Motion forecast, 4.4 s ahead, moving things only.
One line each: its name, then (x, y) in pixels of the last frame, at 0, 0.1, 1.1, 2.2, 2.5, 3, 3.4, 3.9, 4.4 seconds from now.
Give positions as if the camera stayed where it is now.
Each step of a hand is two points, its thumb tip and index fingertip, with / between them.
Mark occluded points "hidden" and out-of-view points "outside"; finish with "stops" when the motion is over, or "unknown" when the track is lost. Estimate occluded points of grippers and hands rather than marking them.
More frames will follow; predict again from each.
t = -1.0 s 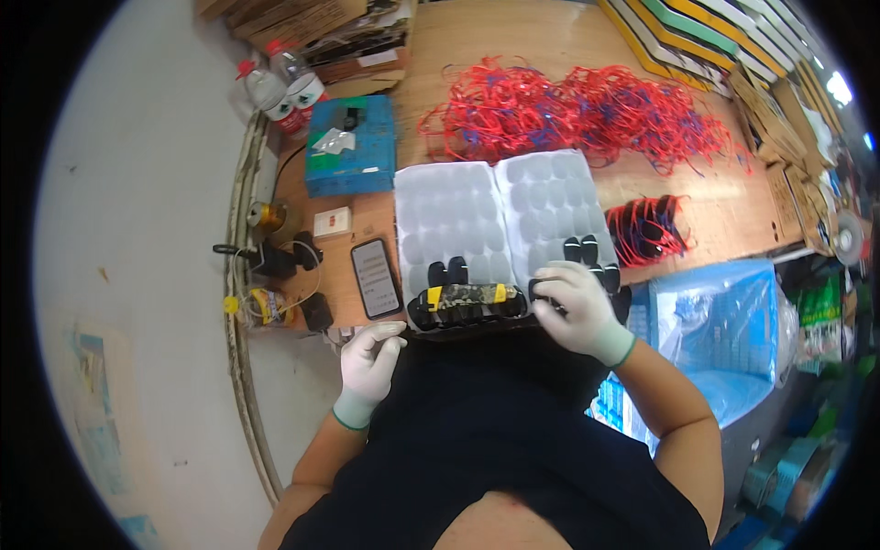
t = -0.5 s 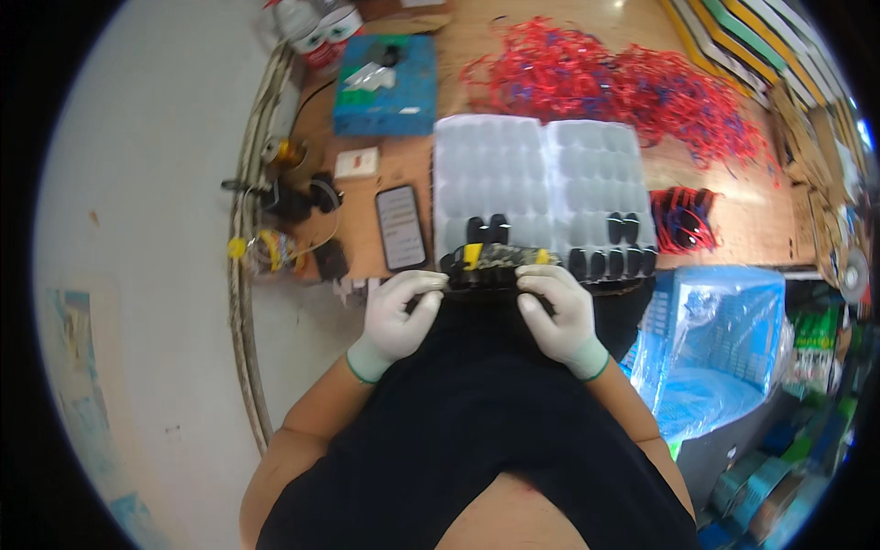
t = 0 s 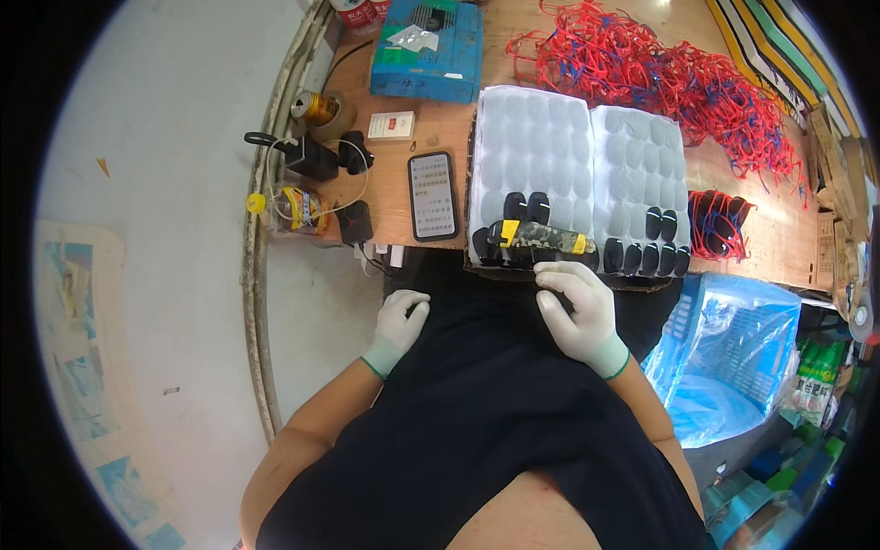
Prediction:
red and blue glasses frame: hidden hidden hidden (531, 78) (558, 191) (559, 253) (559, 269) (550, 297) (594, 267)
black sunglass lens: (670, 224) (670, 224) (670, 224) (663, 222) (679, 226) (593, 283) (582, 276) (565, 308) (612, 270)
left hand: (424, 303)/(424, 296) (428, 303)/(423, 296) (488, 186)/(489, 174) (516, 132)/(529, 84) (536, 230)/(513, 147) (550, 279)/(569, 252) (554, 298)/(568, 280) (540, 328)/(561, 316) (584, 287)/(600, 275)
right hand: (544, 296)/(545, 281) (544, 299)/(545, 283) (630, 281)/(634, 263) (664, 230)/(674, 219) (677, 232)/(679, 212) (600, 298)/(618, 261) (597, 284)/(606, 254) (587, 292)/(561, 298) (631, 262)/(608, 264)

